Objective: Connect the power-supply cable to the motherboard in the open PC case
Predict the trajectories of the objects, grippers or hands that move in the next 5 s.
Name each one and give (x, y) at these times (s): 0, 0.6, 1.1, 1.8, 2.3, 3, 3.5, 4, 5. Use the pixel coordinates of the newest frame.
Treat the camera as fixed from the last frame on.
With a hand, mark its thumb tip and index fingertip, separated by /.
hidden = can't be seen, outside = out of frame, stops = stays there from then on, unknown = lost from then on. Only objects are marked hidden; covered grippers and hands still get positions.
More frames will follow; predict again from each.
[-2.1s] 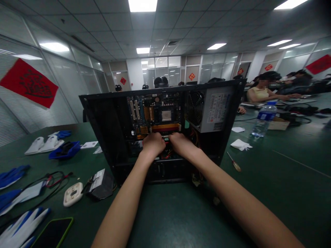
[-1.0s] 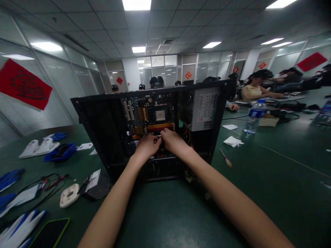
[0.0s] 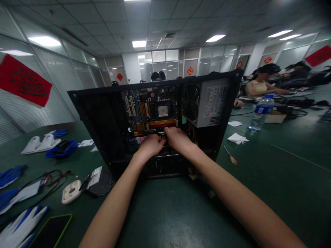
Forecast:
left hand: (165, 141)/(162, 148) (165, 140)/(162, 146) (164, 141)/(161, 145) (164, 140)/(160, 144) (164, 141)/(159, 142) (164, 140)/(160, 143) (164, 140)/(160, 139) (163, 139)/(160, 140) (158, 140)/(162, 140)
right hand: (170, 136)/(167, 135) (169, 136)/(167, 135) (170, 136)/(167, 135) (172, 133)/(171, 135) (171, 135)/(170, 136) (171, 137)/(171, 137) (173, 137)/(170, 136) (168, 135)/(169, 135) (161, 134)/(163, 136)

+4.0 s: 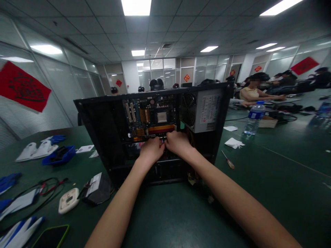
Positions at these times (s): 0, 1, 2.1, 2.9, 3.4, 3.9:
multicoloured power cable bundle with black connector: (164, 142) (161, 144) (162, 143) (163, 143) (164, 145) (167, 148)
left hand: (163, 144)/(160, 145) (158, 145)/(161, 146) (161, 145)/(161, 147) (164, 148)/(165, 150) (163, 148)/(161, 152) (166, 146)/(164, 153)
right hand: (167, 140)/(168, 140) (161, 140)/(162, 141) (162, 140)/(164, 139) (163, 139)/(164, 138) (164, 143)/(166, 146) (170, 151)/(171, 151)

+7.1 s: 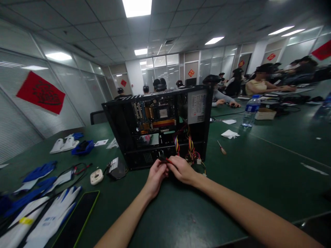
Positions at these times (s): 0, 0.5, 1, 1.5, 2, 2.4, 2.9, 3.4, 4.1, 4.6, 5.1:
multicoloured power cable bundle with black connector: (163, 159) (165, 163) (166, 159) (166, 159) (168, 158) (167, 158) (168, 162) (169, 164) (167, 164) (168, 160) (166, 161)
left hand: (166, 165)/(167, 162) (167, 166)/(168, 163) (166, 165)/(168, 165) (164, 163)/(166, 164) (164, 161)/(165, 166) (164, 163)/(164, 160) (165, 164)/(166, 163) (166, 166)/(167, 164) (167, 167)/(167, 163) (170, 167)/(172, 170) (168, 167)/(171, 168)
right hand: (167, 165)/(166, 167) (166, 167)/(171, 172) (169, 163)/(167, 164) (168, 162)/(169, 165) (169, 162)/(171, 167) (169, 163)/(168, 165) (170, 164)/(169, 168) (169, 165)/(168, 169) (170, 166)/(165, 162) (171, 163)/(168, 158) (171, 165)/(164, 156)

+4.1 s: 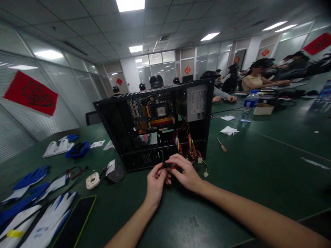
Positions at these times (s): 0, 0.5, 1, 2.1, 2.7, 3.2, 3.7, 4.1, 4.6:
left hand: (168, 168)/(167, 164) (171, 168)/(173, 171) (169, 168)/(171, 169) (169, 168)/(172, 179) (170, 169)/(172, 181) (169, 169)/(172, 177) (168, 169)/(171, 178) (169, 170)/(171, 182) (169, 171)/(172, 182)

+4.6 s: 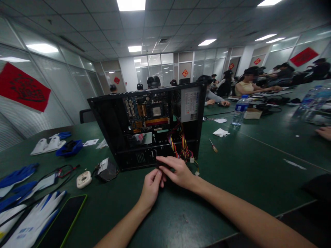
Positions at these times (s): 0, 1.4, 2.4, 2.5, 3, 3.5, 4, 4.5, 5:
multicoloured power cable bundle with black connector: (160, 164) (160, 165) (161, 164) (159, 163) (159, 163) (160, 163) (163, 166) (162, 172) (158, 174)
left hand: (162, 170)/(164, 181) (159, 167)/(161, 169) (162, 168)/(163, 165) (160, 167)/(161, 163) (162, 168)/(162, 164) (162, 169)/(163, 164) (164, 171)/(164, 166) (158, 170)/(162, 170) (164, 174)/(163, 171)
right hand: (161, 168)/(155, 159) (163, 169)/(155, 159) (163, 170)/(161, 163) (163, 169)/(162, 166) (164, 167)/(164, 169) (164, 167)/(161, 163) (162, 171)/(162, 165) (161, 177)/(161, 171) (162, 177)/(160, 172)

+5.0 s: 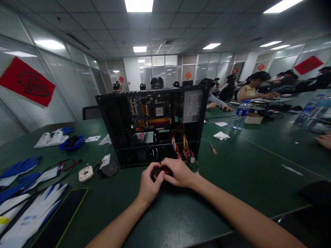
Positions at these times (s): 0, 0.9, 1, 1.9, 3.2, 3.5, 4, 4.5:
multicoloured power cable bundle with black connector: (158, 172) (156, 170) (156, 170) (156, 170) (159, 167) (167, 161) (172, 151) (165, 110)
left hand: (164, 172)/(163, 168) (163, 169)/(161, 164) (163, 169)/(160, 163) (163, 169)/(159, 163) (163, 168)/(158, 159) (167, 173)/(165, 162) (168, 174)/(169, 163) (162, 120)/(164, 130)
right hand: (162, 175)/(160, 170) (162, 171)/(158, 166) (161, 170)/(158, 166) (162, 168)/(162, 167) (162, 166)/(162, 165) (164, 158)/(168, 163) (167, 153)/(170, 158) (160, 112)/(164, 121)

